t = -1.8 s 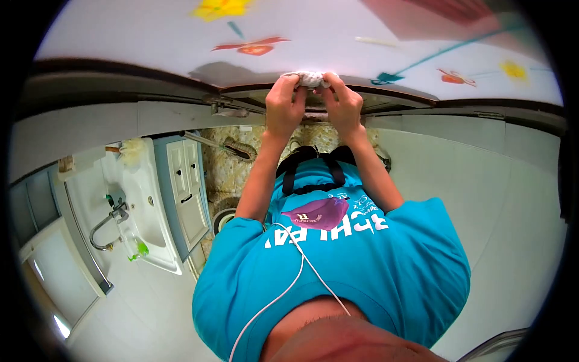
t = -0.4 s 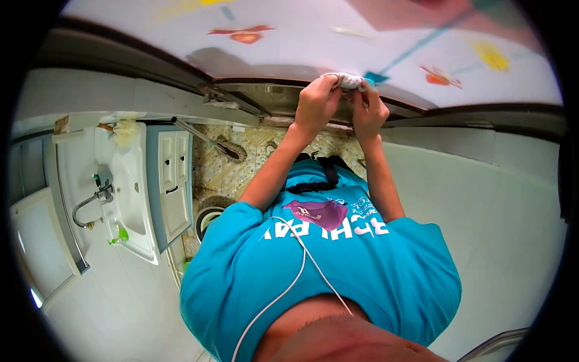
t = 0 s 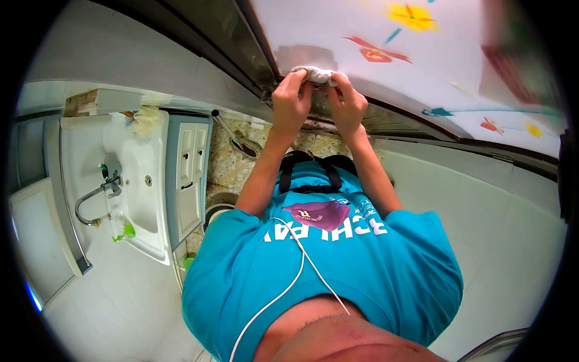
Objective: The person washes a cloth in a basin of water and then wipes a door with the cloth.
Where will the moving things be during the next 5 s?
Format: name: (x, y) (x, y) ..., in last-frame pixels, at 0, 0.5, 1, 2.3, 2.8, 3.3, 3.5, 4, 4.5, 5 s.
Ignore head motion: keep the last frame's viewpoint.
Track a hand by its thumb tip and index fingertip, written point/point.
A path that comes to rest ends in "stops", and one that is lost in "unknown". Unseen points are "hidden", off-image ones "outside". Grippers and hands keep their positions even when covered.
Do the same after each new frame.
white cloth: (316, 75) (305, 73) (392, 95) (467, 132) (411, 97) (320, 64) (320, 64) (382, 81) (310, 47) (288, 42)
left hand: (310, 80)/(306, 71) (298, 77)/(293, 68) (385, 98)/(387, 91) (461, 137)/(464, 130) (402, 102)/(401, 94) (315, 73)/(307, 64) (319, 74)/(309, 64) (376, 88)/(369, 78) (306, 58)/(297, 49) (281, 55)/(275, 49)
right hand: (328, 84)/(332, 73) (316, 82)/(318, 71) (398, 104)/(406, 95) (464, 137)/(474, 134) (410, 105)/(426, 99) (328, 75)/(340, 64) (330, 75)/(340, 64) (384, 90)/(397, 84) (319, 59)/(330, 46) (289, 51)/(293, 37)

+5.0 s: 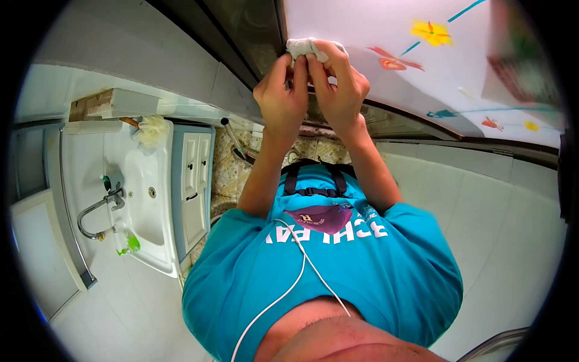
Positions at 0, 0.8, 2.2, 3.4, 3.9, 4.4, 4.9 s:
white cloth: (309, 49) (320, 58) (392, 69) (436, 97) (464, 103) (484, 115) (486, 125)
left hand: (302, 61)/(295, 56) (313, 64)/(305, 56) (384, 75)/(385, 68) (429, 99)/(432, 95) (460, 108)/(464, 106) (479, 119)/(479, 117) (480, 127)/(481, 125)
right hand: (311, 58)/(317, 45) (322, 69)/(331, 56) (397, 81)/(410, 72) (438, 105)/(449, 98) (466, 112)/(477, 108) (484, 121)/(494, 118) (485, 130)/(494, 128)

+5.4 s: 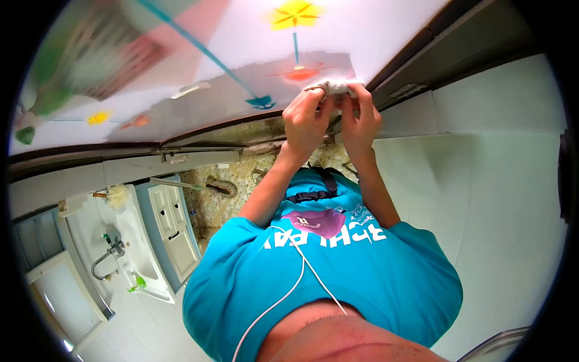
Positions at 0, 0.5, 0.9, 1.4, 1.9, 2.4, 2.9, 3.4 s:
white cloth: (336, 89) (360, 70) (368, 64) (349, 87) (235, 185) (216, 286) (226, 318) (236, 334)
left hand: (330, 96)/(325, 92) (353, 80)/(348, 75) (361, 76)/(356, 71) (343, 98)/(339, 90) (237, 195)/(233, 191) (222, 294)/(223, 294) (233, 326)/(233, 327) (245, 339)/(245, 337)
right hand: (344, 93)/(350, 83) (356, 87)/(372, 72) (364, 82)/(384, 63) (349, 98)/(363, 83) (245, 183)/(239, 175) (222, 281)/(214, 281) (220, 310)/(214, 306) (226, 331)/(224, 330)

